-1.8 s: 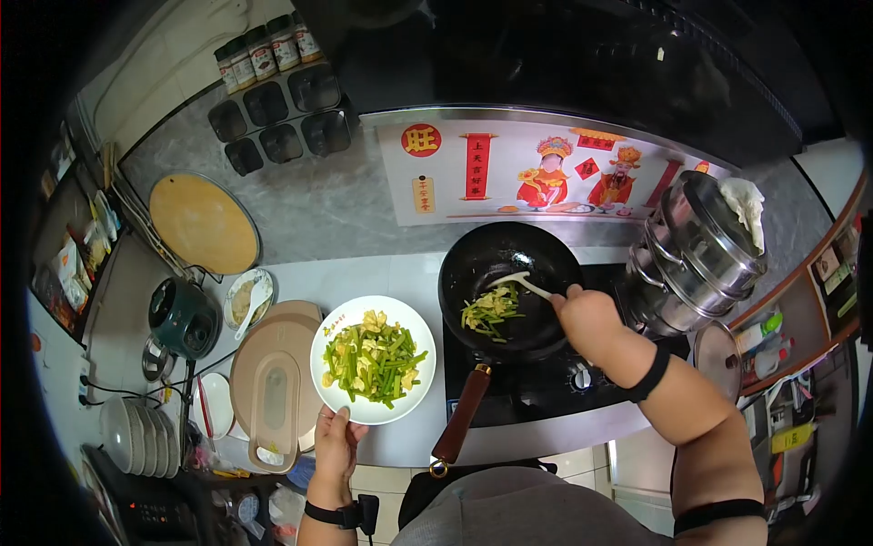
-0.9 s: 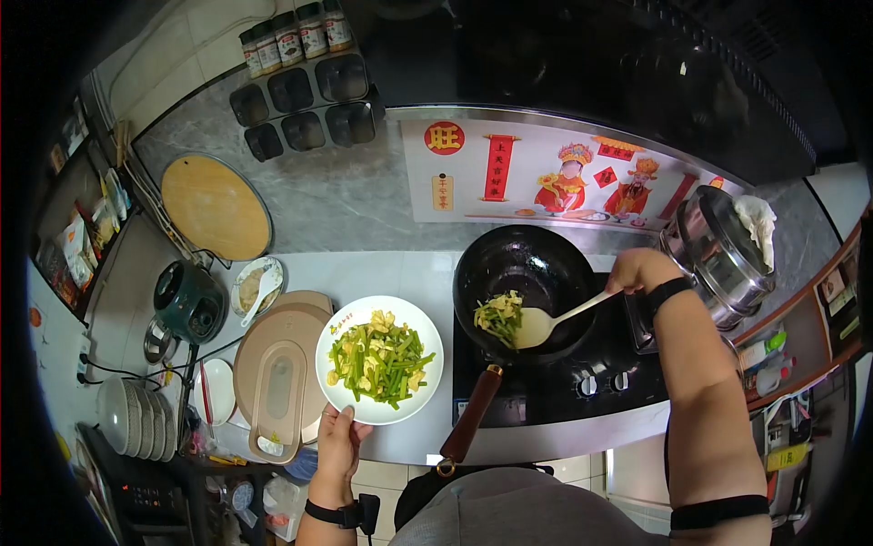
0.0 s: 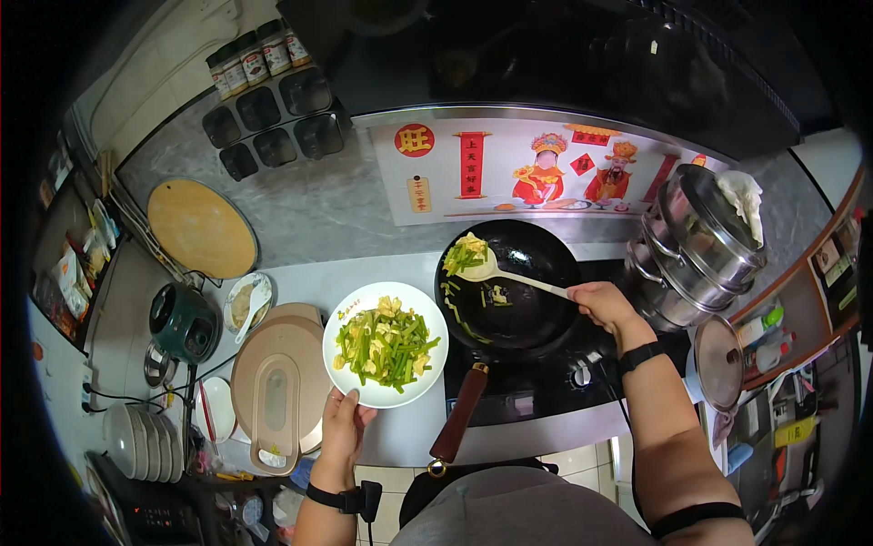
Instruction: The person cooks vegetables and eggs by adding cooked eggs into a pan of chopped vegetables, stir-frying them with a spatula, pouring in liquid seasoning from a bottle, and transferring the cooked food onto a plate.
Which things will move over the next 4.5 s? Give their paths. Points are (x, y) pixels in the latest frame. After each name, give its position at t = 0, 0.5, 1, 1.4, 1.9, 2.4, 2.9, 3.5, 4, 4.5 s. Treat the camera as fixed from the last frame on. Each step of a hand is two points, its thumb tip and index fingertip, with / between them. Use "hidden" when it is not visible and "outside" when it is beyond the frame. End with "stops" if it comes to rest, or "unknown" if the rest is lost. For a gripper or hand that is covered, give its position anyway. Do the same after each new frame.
white plate: (386, 345) (416, 319) (434, 318) (437, 318) (435, 320) (398, 336) (376, 347) (374, 347) (385, 343) (408, 329)
cream spatula: (516, 277) (535, 281) (520, 290) (509, 303) (509, 287) (572, 293) (524, 293) (506, 273) (517, 276) (504, 293)
stir-fried green vegetables and eggs: (465, 254) (476, 255) (446, 270) (436, 315) (434, 318) (395, 334) (374, 344) (374, 344) (384, 340) (406, 328)
left hand: (352, 389)/(356, 375) (384, 359)/(388, 350) (398, 359)/(403, 348) (401, 359)/(405, 349) (399, 361)/(404, 349) (366, 381)/(369, 367) (345, 393)/(347, 379) (344, 394)/(346, 380) (354, 387)/(357, 372) (375, 373)/(380, 364)
right hand: (572, 294)/(567, 295) (618, 309)/(608, 307) (598, 330)/(594, 309) (587, 352)/(581, 330) (603, 344)/(597, 321) (626, 297)/(624, 296) (575, 293)/(584, 303) (564, 280)/(559, 286) (581, 292)/(574, 299) (591, 338)/(584, 322)

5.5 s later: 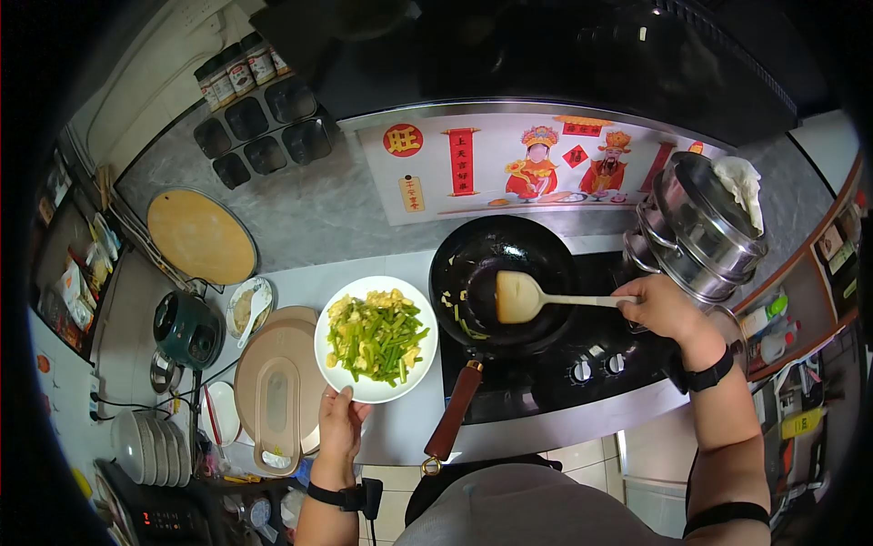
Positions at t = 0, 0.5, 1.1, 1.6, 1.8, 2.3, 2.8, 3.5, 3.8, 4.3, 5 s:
white plate: (377, 340) (359, 348) (359, 350) (355, 355) (353, 355) (364, 351) (380, 342) (401, 336) (400, 336) (380, 349) (370, 355)
cream spatula: (562, 299) (506, 295) (505, 281) (502, 302) (498, 278) (502, 266) (514, 275) (464, 302) (491, 286) (508, 250) (516, 252)
stir-fried green vegetables and eggs: (375, 337) (357, 345) (357, 347) (354, 352) (352, 353) (362, 349) (379, 340) (399, 335) (398, 335) (378, 347) (370, 352)
left hand: (347, 387)/(350, 373) (332, 397)/(334, 385) (332, 399)/(333, 384) (329, 404)/(330, 390) (327, 405)/(329, 391) (335, 400)/(338, 385) (351, 388)/(354, 375) (370, 381)/(375, 370) (370, 381)/(374, 370) (350, 397)/(351, 383) (343, 403)/(344, 389)
right hand: (624, 305)/(617, 298) (568, 322)/(553, 306) (565, 302)/(559, 291) (559, 301)/(564, 308) (550, 289)/(550, 298) (556, 288)/(551, 293) (581, 306)/(575, 306) (565, 361)/(557, 335) (582, 331)/(574, 318) (564, 291)/(555, 272) (558, 285)/(547, 269)

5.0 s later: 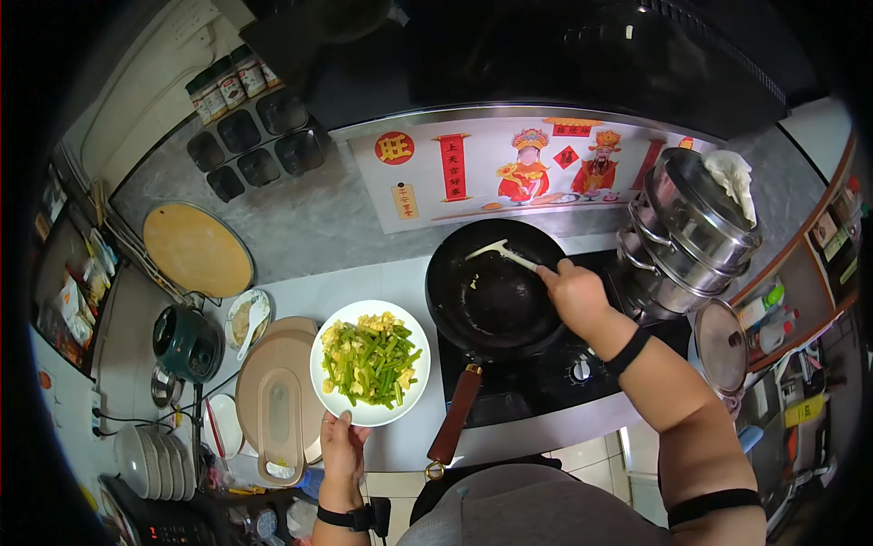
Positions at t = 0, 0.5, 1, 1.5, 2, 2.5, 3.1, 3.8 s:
white plate: (370, 363) (369, 365) (369, 365) (364, 367) (368, 365) (382, 353) (384, 352) (384, 420)
cream spatula: (510, 255) (488, 296) (546, 268) (505, 280) (493, 271) (470, 302) (486, 292) (526, 297)
stir-fried green vegetables and eggs: (370, 360) (369, 362) (368, 363) (363, 365) (367, 363) (381, 350) (383, 351) (382, 419)
left hand: (345, 412)/(345, 398) (343, 413)/(344, 399) (342, 414)/(342, 399) (339, 417)/(339, 403) (341, 414)/(343, 400) (355, 400)/(359, 387) (359, 400)/(362, 386) (370, 466)/(371, 454)
right hand: (553, 286)/(542, 271) (549, 320)/(532, 306) (591, 274)/(591, 272) (557, 282)/(561, 287) (551, 289)/(545, 294) (565, 363)/(556, 343) (568, 360)/(564, 339) (576, 336)/(566, 315)

